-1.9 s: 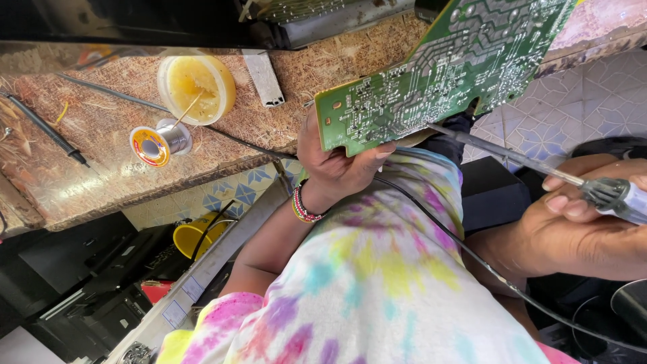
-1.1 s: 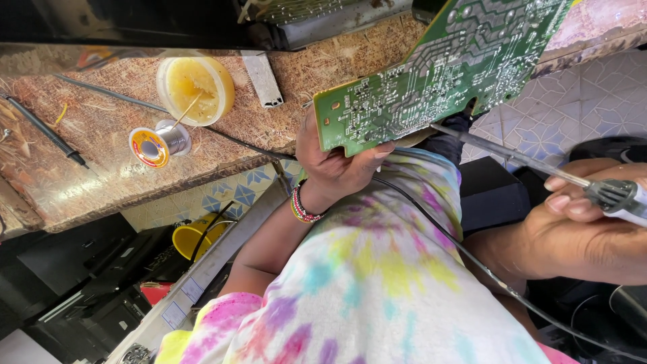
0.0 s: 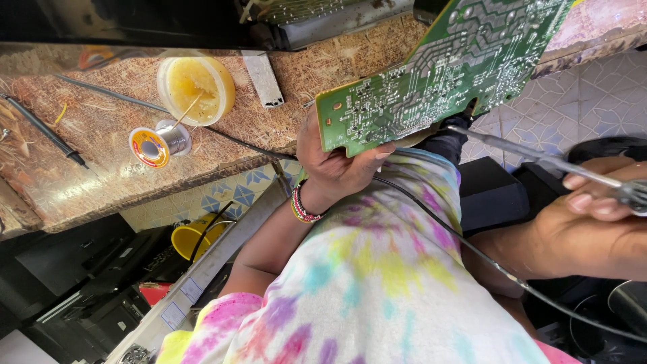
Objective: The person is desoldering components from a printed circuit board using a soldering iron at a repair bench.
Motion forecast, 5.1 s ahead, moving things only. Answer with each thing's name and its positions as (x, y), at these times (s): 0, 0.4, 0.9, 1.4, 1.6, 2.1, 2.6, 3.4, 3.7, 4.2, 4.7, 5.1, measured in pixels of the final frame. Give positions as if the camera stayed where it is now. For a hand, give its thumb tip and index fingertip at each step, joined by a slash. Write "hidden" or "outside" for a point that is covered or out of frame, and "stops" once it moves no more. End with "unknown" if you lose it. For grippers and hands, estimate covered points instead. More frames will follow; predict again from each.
soldering iron: (625, 189) outside (599, 187) (595, 179) (596, 180) (600, 195) (599, 176) (602, 181) stops
left hand: (384, 149)/(346, 100) (389, 143)/(357, 111) (391, 146)/(348, 95) (391, 148)/(356, 98) (392, 147)/(356, 98) (389, 148)/(355, 98) (393, 148)/(356, 98) (391, 149)/(358, 101) stops
right hand: outside/(610, 214) outside outside/(600, 202) outside/(592, 197) outside/(610, 189) outside/(622, 187) outside/(598, 198) outside/(608, 201) outside/(615, 185) outside/(621, 181) outside/(605, 201) outside/(608, 200)

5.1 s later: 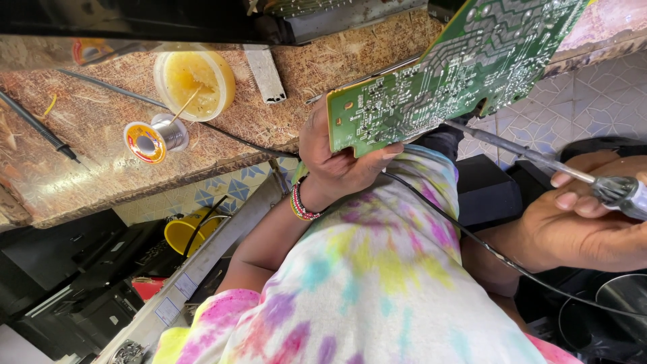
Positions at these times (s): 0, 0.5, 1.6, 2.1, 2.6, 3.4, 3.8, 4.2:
soldering iron: (600, 184) (596, 186) (591, 183) (622, 163) (607, 169) (579, 180) (578, 184) (585, 187)
left hand: (394, 150)/(354, 102) (395, 149)/(356, 102) (396, 153)/(357, 103) (388, 153)/(346, 107) (381, 151)/(350, 134) (383, 151)/(341, 115) (383, 154)/(335, 108) (383, 151)/(338, 110)
right hand: outside/(604, 202) outside/(592, 211) outside/(584, 204) outside/(641, 203) (633, 190)/(604, 198) (630, 217)/(556, 204) (631, 218)/(556, 209) (636, 225)/(563, 207)

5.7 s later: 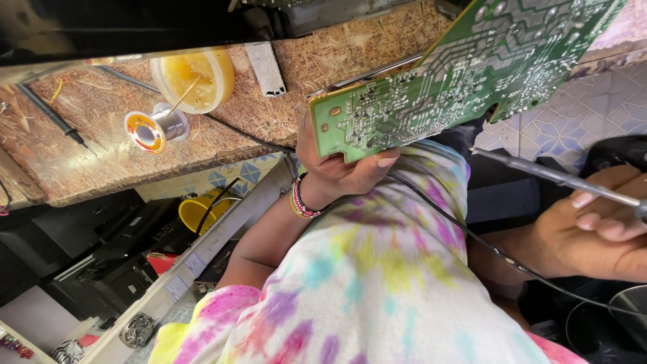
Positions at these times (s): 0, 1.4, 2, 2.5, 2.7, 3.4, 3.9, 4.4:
green printed circuit board: (474, 76) (479, 71) (478, 71) (478, 72) (478, 72) (478, 71) (478, 74) (495, 64)
soldering iron: (637, 205) (609, 207) (604, 204) (604, 204) (602, 205) (602, 202) (600, 204) outside
left hand: (389, 154)/(346, 110) (395, 150)/(349, 95) (395, 151)/(349, 95) (395, 150)/(350, 96) (393, 151)/(351, 98) (394, 152)/(350, 97) (394, 151)/(351, 98) (393, 146)/(367, 97)
right hand: outside/(609, 234) outside/(570, 234) outside/(570, 228) outside/(570, 230) outside/(571, 230) outside/(570, 227) outside/(566, 226) outside

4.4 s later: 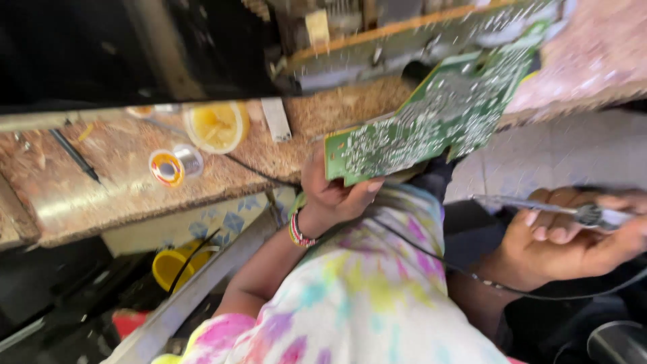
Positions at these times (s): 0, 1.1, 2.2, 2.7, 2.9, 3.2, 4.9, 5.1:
green printed circuit board: (442, 121) (417, 100) (432, 126) (423, 147) (430, 150) stops
soldering iron: (581, 212) (614, 194) (584, 266) (560, 273) (549, 276) stops
left hand: (375, 179)/(353, 144) (361, 152)/(343, 110) (367, 188)/(347, 165) (365, 203)/(348, 177) (345, 198)/(364, 195) (375, 208)/(364, 209) (376, 203)/(366, 199) (375, 209)/(364, 205)
right hand: (639, 229)/(597, 215) (645, 220)/(642, 202) (586, 289)/(572, 291) unknown

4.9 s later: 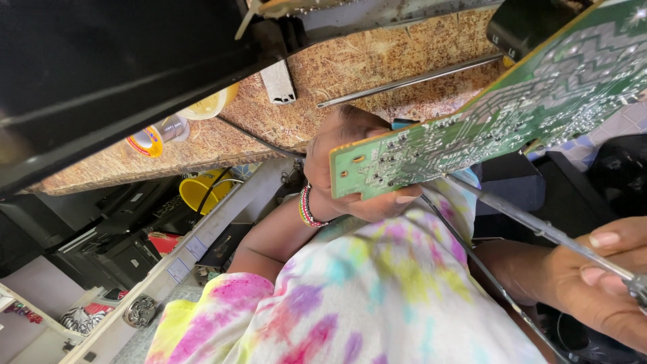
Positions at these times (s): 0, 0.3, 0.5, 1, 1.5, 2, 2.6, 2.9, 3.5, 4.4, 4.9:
green printed circuit board: (517, 114) (517, 114) (515, 115) (561, 84) (550, 77) (521, 46) (548, 76) (556, 83) (551, 84) (548, 100) (549, 102)
soldering iron: (634, 282) (632, 280) (629, 279) outside outside outside outside outside outside outside outside
left hand: (418, 187)/(404, 176) (414, 190)/(399, 180) (407, 195)/(406, 183) (418, 177)/(386, 128) (420, 159)/(396, 101) (411, 119)/(378, 50) (417, 154)/(391, 69) (426, 154)/(410, 91) (425, 166)/(400, 95) (416, 187)/(372, 125) (415, 186)/(373, 126)
right hand: outside/(608, 280) outside/(605, 281) outside/(603, 280) outside outside outside outside outside outside outside/(630, 277) outside/(627, 278)

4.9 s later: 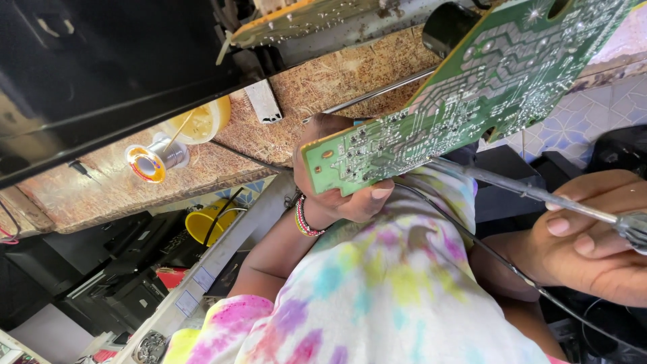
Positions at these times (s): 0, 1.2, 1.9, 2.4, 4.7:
green printed circuit board: (475, 99) (474, 99) (472, 101) (471, 101) (384, 90)
left hand: (382, 180)/(343, 134) (382, 182)/(345, 139) (382, 183)/(346, 142) (380, 186)/(346, 144) (272, 163)/(320, 139)
right hand: outside/(586, 246) outside/(590, 247) outside/(589, 248) outside/(593, 247) outside

